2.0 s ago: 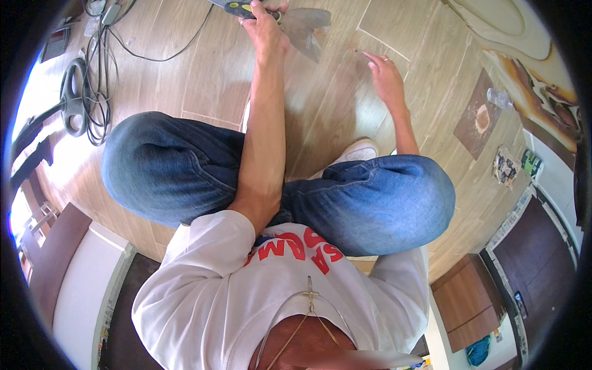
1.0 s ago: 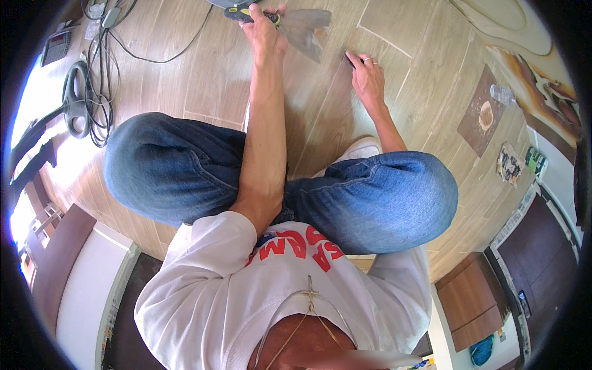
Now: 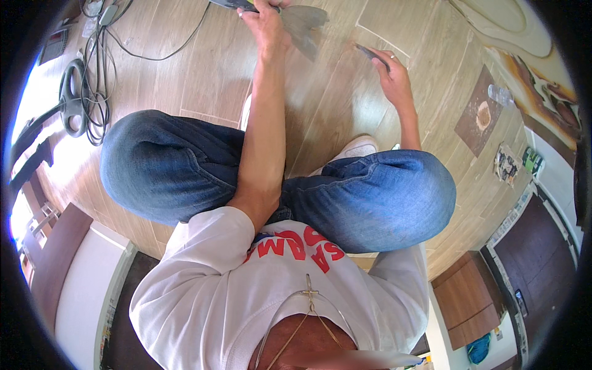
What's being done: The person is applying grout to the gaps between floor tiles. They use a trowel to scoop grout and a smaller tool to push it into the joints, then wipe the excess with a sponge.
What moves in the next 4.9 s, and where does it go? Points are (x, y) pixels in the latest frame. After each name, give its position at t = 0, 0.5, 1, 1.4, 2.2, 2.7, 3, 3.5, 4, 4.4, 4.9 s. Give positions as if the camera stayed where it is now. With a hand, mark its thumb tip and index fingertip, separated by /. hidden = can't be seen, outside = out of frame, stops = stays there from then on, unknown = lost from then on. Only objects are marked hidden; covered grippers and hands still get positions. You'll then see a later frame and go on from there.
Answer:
wide putty knife with black and yellow handle: (285, 16) (281, 17) (286, 20) (289, 23) (288, 19) (289, 18) (299, 18) (287, 16) (287, 18) (294, 26) (288, 16)
small flat grey scraper: (372, 56) (343, 71) (368, 55) (354, 60) (350, 67) (379, 58) (360, 59) (354, 62) (351, 65) (373, 50) (366, 39)
left hand: outside/(261, 1) (251, 0)/(257, 4) (248, 6)/(252, 7) (247, 16)/(257, 14) (244, 11)/(254, 11) (251, 2)/(260, 5) outside/(272, 2) outside/(257, 1) (252, 1)/(257, 3) (258, 12)/(268, 14) (243, 12)/(256, 10)
right hand: (369, 62)/(363, 51) (347, 80)/(340, 63) (364, 60)/(361, 47) (360, 68)/(348, 51) (356, 78)/(348, 60) (376, 62)/(366, 47) (365, 62)/(351, 50) (359, 70)/(348, 55) (355, 73)/(346, 59) (367, 59)/(364, 43) (369, 47)/(362, 32)

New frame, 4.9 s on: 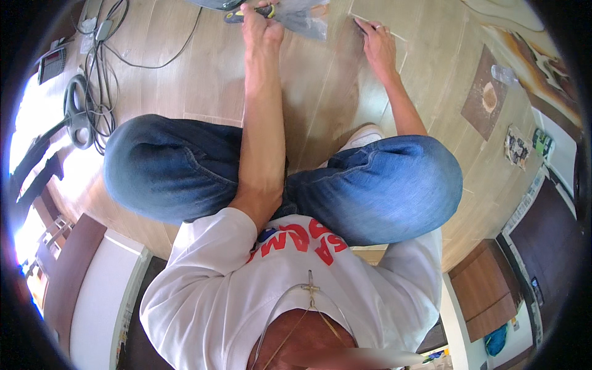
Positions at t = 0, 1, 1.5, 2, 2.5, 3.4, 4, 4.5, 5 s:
small flat grey scraper: (362, 28) (368, 51) (357, 51) (343, 59) (346, 62) (365, 28) (347, 64) (358, 67) (353, 43)
left hand: (237, 12)/(249, 9) (241, 4)/(251, 6) outside outside/(248, 3) outside/(248, 3) (236, 6)/(247, 4) (236, 8)/(248, 6) (235, 7)/(247, 5) (240, 6)/(254, 4)
right hand: (366, 36)/(357, 21) (367, 57)/(361, 43) (362, 54)/(348, 45) (351, 69)/(342, 52) (350, 66)/(341, 55) (368, 34)/(361, 22) (354, 74)/(344, 55) (357, 72)/(351, 59) (356, 50)/(344, 30)

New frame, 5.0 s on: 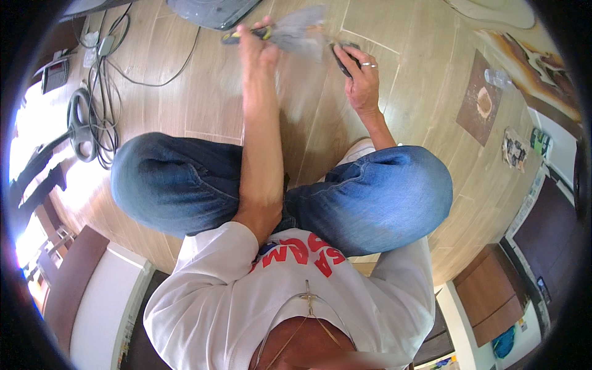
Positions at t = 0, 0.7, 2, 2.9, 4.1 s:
wide putty knife with black and yellow handle: (277, 32) (268, 28) (303, 30) (414, 87) (460, 136)
small flat grey scraper: (343, 59) (330, 96) (381, 77) (470, 128) (470, 128)
left hand: (236, 26)/(249, 23) (222, 28)/(234, 24) (256, 16)/(268, 17) (403, 73)/(406, 75) (442, 135)/(443, 126)
right hand: (348, 65)/(336, 47) (335, 103)/(323, 87) (393, 80)/(385, 74) (423, 125)/(417, 115) (444, 113)/(438, 97)

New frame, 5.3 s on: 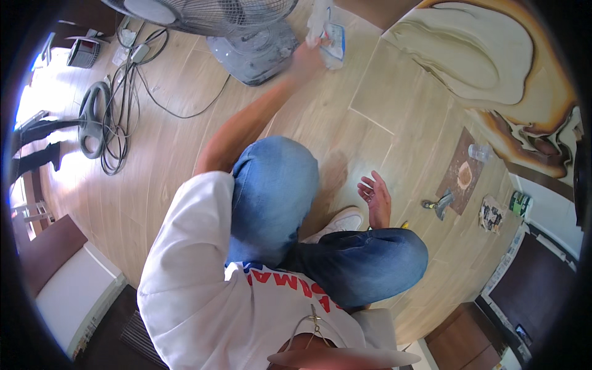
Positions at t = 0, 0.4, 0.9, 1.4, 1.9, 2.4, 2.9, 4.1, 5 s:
plastic grout bag with blue and red label: (327, 37) (222, 114) (198, 129) stops
black pedestal fan with dusty grey base: (242, 23) (242, 23) (242, 23) (242, 23) (241, 13) (216, 5) (214, 2) outside (135, 55)
left hand: (323, 39)/(325, 41) (200, 130)/(204, 127) (165, 154)/(159, 147) (290, 90)/(292, 75) (302, 53)/(307, 47) (263, 68)/(270, 62) (284, 104)/(291, 96) outside (160, 57)/(155, 57)
right hand: (379, 183)/(373, 173) (349, 151)/(344, 144) (350, 165)/(346, 158) (358, 163)/(354, 156) (354, 161)/(351, 154) (353, 160)/(351, 152) (351, 166)/(350, 156) (375, 185)/(374, 179) (373, 182)/(371, 175)

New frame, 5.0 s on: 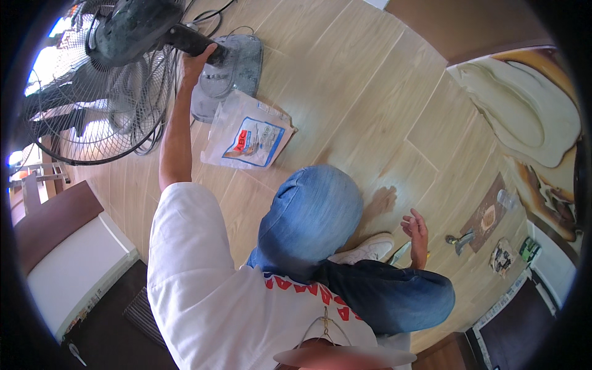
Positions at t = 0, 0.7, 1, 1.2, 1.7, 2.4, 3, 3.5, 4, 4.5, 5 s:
plastic grout bag with blue and red label: (249, 136) (249, 136) (249, 136) (249, 136) (273, 99) (238, 105) (266, 110) stops
black pedestal fan with dusty grey base: (188, 42) (158, 71) (168, 67) stops
long steel knife: (400, 253) (400, 253) (400, 253) (400, 253) (400, 253) (485, 185) (407, 63) (385, 40) (404, 44) (398, 41) (403, 47)
left hand: (215, 46)/(208, 45) (191, 76)/(178, 72) (198, 123)/(194, 110) (189, 122)/(191, 117) (228, 68)/(231, 67) (224, 107)/(224, 105) (312, 30)/(309, 24) (296, 40)/(295, 35) stops
right hand: (413, 219)/(411, 211) (411, 216)/(407, 204) (409, 214)/(404, 202) (397, 199)/(392, 187) (398, 253)/(404, 252) (480, 186)/(483, 176) (405, 69)/(410, 68) (378, 49)/(383, 53) (398, 53)/(404, 57) (393, 48)/(399, 52) (397, 57)/(403, 59)

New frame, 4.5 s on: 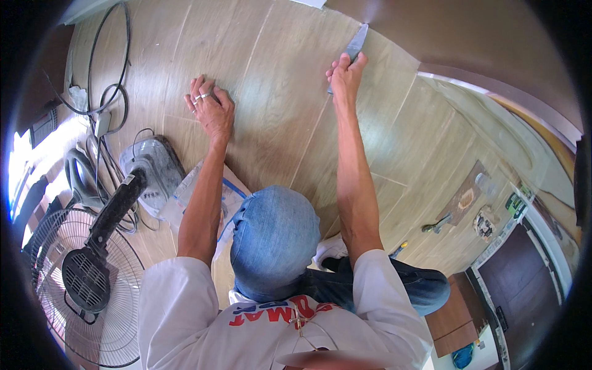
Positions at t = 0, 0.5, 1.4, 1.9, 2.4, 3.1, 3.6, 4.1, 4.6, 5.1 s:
long steel knife: (351, 54) (358, 62) (349, 51) (353, 55) (356, 56) (357, 54) (362, 61) (348, 73) (281, 28) (272, 45)
right hand: (344, 55)/(352, 54) (350, 67)/(360, 63) (339, 52)/(352, 51) (346, 56)/(357, 53) (350, 59)/(362, 54) (352, 56)/(366, 51) (354, 67)/(367, 62) (337, 77)/(345, 70) (276, 32)/(285, 28) (270, 48)/(282, 40)

